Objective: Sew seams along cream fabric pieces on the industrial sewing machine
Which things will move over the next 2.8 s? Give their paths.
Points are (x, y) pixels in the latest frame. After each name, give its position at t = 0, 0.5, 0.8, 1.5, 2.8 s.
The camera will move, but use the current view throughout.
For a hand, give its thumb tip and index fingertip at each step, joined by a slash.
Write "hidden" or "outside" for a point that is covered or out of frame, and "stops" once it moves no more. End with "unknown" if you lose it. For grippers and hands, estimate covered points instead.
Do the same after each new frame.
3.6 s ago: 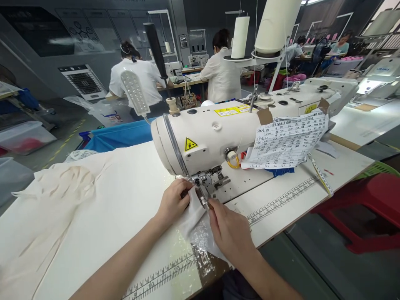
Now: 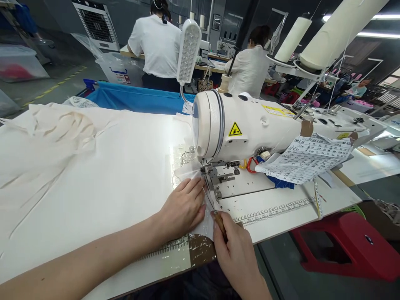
cream fabric piece: (201, 204) (198, 188) (194, 177) (191, 167) (187, 153)
wooden-handled awl: (217, 217) (242, 214) (242, 214) (242, 214) hidden
left hand: (206, 202)/(208, 188) (205, 205)/(208, 187) (205, 207)/(208, 189) (207, 207)/(208, 189) (198, 192)/(203, 179)
right hand: (220, 224)/(211, 218) (236, 216)/(230, 213) (236, 215)/(231, 213) (236, 215)/(230, 214) (207, 206)/(199, 194)

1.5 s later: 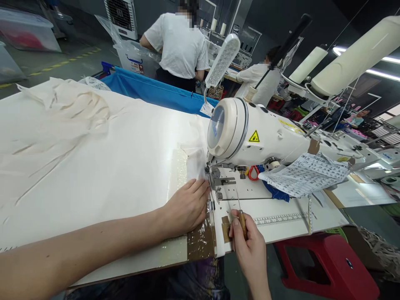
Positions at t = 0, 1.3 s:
cream fabric piece: (198, 165) (196, 151)
left hand: (209, 205)/(211, 188) (201, 189)/(206, 178)
right hand: (235, 217)/(229, 215) (209, 204)/(202, 192)

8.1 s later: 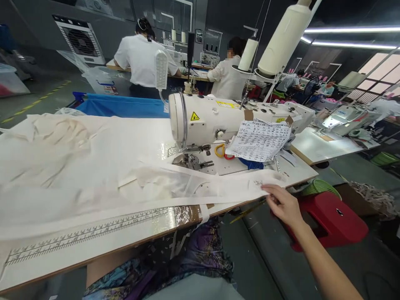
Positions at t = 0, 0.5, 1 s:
right hand: (271, 189)/(262, 186) (271, 178)/(265, 173) (249, 191)/(239, 186)

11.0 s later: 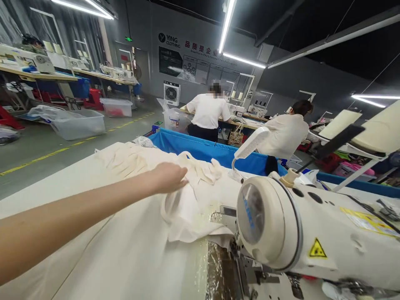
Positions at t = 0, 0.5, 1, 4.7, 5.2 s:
cream fabric piece: (191, 196) (224, 206) (216, 199) hidden hidden
left hand: (187, 182)/(186, 177) (214, 159)/(211, 153) (206, 230)/(207, 207) outside/(241, 285) outside/(242, 286)

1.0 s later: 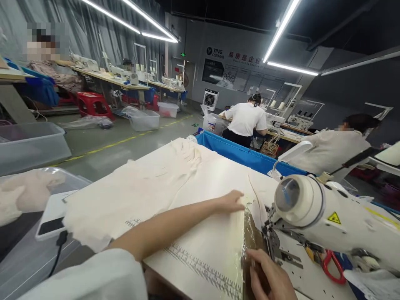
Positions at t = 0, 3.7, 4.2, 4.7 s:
left hand: (244, 208)/(244, 195) (264, 266)/(268, 253) stops

